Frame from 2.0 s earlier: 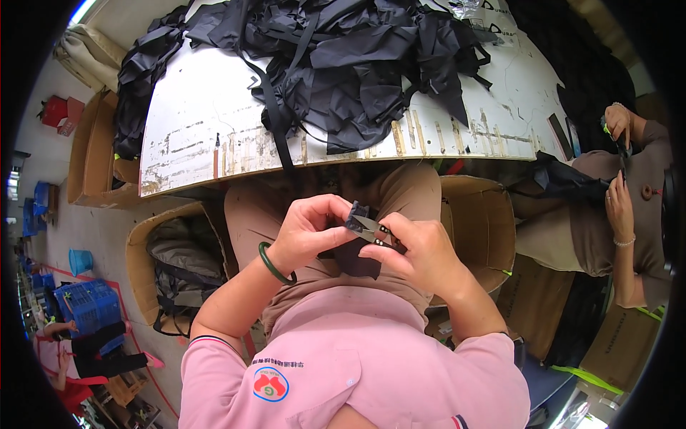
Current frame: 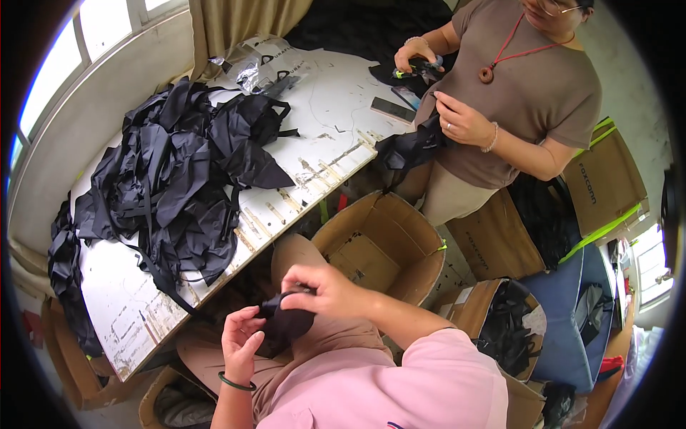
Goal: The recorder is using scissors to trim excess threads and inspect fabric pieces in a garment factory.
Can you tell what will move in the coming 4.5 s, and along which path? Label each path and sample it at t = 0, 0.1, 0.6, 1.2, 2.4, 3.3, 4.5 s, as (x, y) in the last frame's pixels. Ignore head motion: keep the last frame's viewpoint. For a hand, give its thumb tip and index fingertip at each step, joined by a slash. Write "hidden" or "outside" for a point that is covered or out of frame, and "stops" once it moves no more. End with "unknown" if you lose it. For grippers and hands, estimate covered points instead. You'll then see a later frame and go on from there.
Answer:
small black thread snips: (300, 290) (361, 247) (431, 214) (411, 221) (230, 228) (190, 292) (199, 279)
black fabric piece with strap: (285, 320) (305, 277) (371, 248) (342, 273) hidden hidden hidden
black fabric piece with strap: hidden hidden hidden hidden (222, 280) (190, 352) (205, 329)
left hand: (263, 335)/(254, 320) (257, 334)/(248, 317) (253, 322)/(252, 315) (251, 322)/(252, 317) (228, 309)/(176, 255) (167, 328)/(164, 314) (200, 324)/(191, 319)
right hand: (284, 309)/(287, 297) (338, 259)/(344, 251) (430, 219)/(440, 212) (384, 222)/(386, 214) (205, 236)/(198, 223) (183, 322)/(178, 308) (192, 307)/(191, 299)

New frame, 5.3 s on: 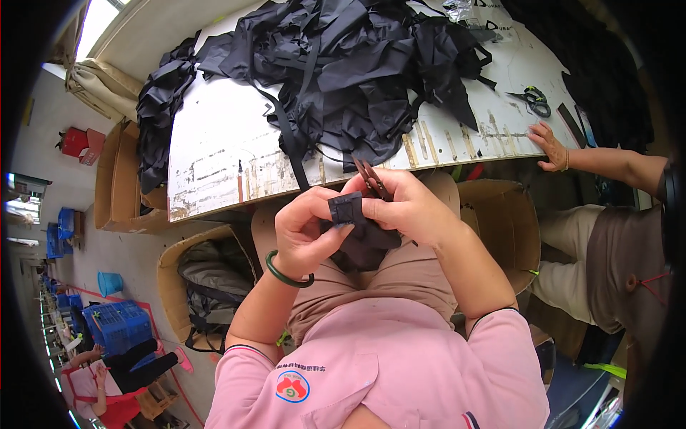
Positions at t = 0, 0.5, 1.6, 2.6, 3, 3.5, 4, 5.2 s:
small black thread snips: (373, 181) (375, 202) (367, 217) (390, 225) (396, 234) (395, 236) (402, 249) (392, 266)
black fabric piece with strap: (359, 233) (351, 212) (353, 224) (359, 232) (368, 246) (371, 250) (363, 267) (354, 284)
left hand: (349, 229)/(342, 222) (348, 210)/(333, 209) (348, 219)/(341, 215) (356, 231)/(349, 225) (362, 245)/(357, 238) (365, 252)/(364, 245) (356, 264)/(360, 256) (354, 281)/(362, 274)
right hand: (356, 201)/(356, 195) (345, 227)/(371, 218) (353, 237)/(377, 229) (380, 244)/(401, 237) (392, 254)/(411, 239) (390, 255)/(410, 241) (398, 268)/(415, 252) (395, 285)/(401, 264)

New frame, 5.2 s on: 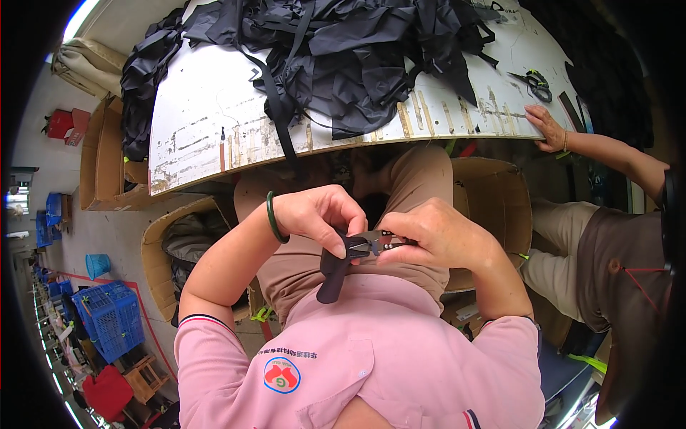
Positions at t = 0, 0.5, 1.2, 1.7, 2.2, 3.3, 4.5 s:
small black thread snips: (382, 241) (383, 243) (378, 248) (388, 233) (387, 216) (401, 213) (414, 208)
black fabric piece with strap: (341, 261) (341, 260) (341, 264) (344, 259) (359, 217) (362, 229) (361, 237)
left hand: (340, 257)/(350, 249) (341, 260)/(349, 252) (343, 265)/(352, 257) (347, 254)/(353, 245) (359, 217)/(362, 208) (356, 231)/(357, 224) (362, 240)/(363, 235)
right hand: (385, 263)/(392, 240) (385, 265)/(398, 241) (381, 270)/(397, 246) (385, 260)/(401, 238) (374, 240)/(396, 217) (393, 236)/(414, 227) (403, 230)/(421, 216)

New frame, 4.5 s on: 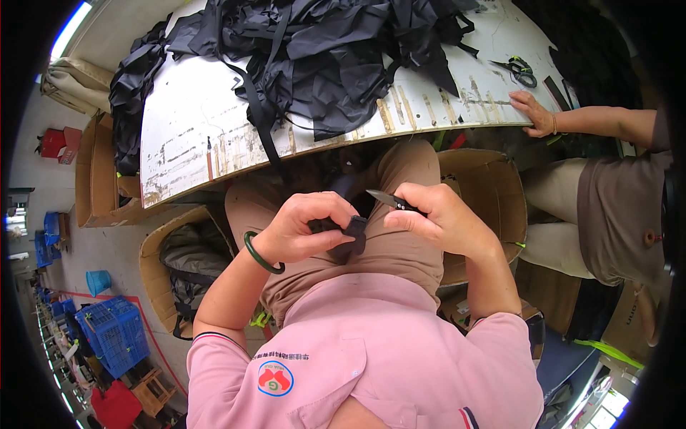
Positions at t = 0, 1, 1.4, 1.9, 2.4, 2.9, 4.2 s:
small black thread snips: (397, 203) (493, 175) (472, 175) (465, 143) (635, 250) hidden (398, 130)
black fabric piece with strap: (347, 236) (408, 193) (411, 191) (416, 195) (534, 216) (476, 235) hidden
black fabric piece with strap: hidden hidden hidden hidden hidden (256, 92) (279, 229)
left hand: (347, 239)/(347, 233) (399, 168)/(394, 159) (417, 162)/(401, 157) (407, 155)/(412, 151) (288, 92)/(277, 84) (235, 84)/(233, 83) (191, 247)/(249, 202)
right hand: (386, 226)/(405, 210) (458, 161)/(458, 158) (446, 157)/(446, 147) (442, 149)/(434, 154) (621, 223)/(620, 225) (487, 174)/(488, 167) (339, 168)/(335, 161)

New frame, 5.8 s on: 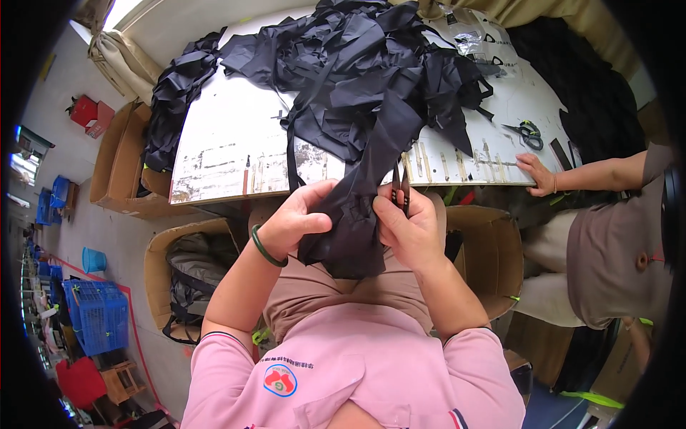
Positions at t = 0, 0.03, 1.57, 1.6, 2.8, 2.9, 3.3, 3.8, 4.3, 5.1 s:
small black thread snips: (401, 189) (401, 189) (398, 217) (403, 220) (384, 199) (384, 198) (363, 207) (375, 211) (370, 222) (364, 227)
black fabric piece with strap: (356, 214) (356, 215) (358, 230) (360, 230) (352, 238) (354, 239) (353, 256) (348, 231) (341, 226) (346, 231)
left hand: (334, 208)/(349, 185) (338, 209)/(350, 184) (339, 229)/(337, 216) (337, 230)/(337, 219) (350, 230)/(346, 223) (349, 227)/(344, 221) (349, 246)/(341, 239) (341, 224)/(336, 220) (336, 215)/(327, 212) (346, 226)/(340, 223)
right hand: (382, 204)/(382, 206) (384, 205)/(382, 205) (378, 240)/(383, 224) (378, 242)/(383, 228) (362, 211)/(360, 206) (366, 211)/(360, 209) (358, 225)/(356, 225) (350, 219)/(359, 209) (357, 235)/(366, 238) (351, 242)/(362, 239)

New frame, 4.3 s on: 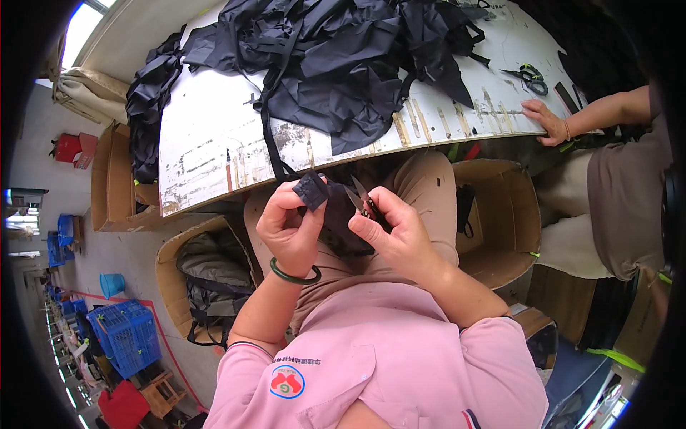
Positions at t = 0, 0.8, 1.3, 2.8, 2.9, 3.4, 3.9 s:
small black thread snips: (364, 203) (360, 209) (369, 210) (387, 235) (387, 241) (380, 257) (378, 259)
black fabric piece with strap: (332, 212) (340, 216) (347, 219) (346, 252) (344, 257) (337, 275) (338, 278)
left hand: (326, 200)/(313, 199) (339, 210)/(331, 209) (342, 220)/(337, 218) (343, 251)/(346, 241) (339, 257)/(342, 245) (337, 272)/(351, 264) (344, 275)/(354, 268)
right hand: (351, 221)/(364, 221) (347, 229)/(360, 222) (359, 228)/(373, 232) (379, 257)/(402, 247) (383, 264)/(403, 252) (379, 281)/(390, 259) (378, 280)/(390, 260)

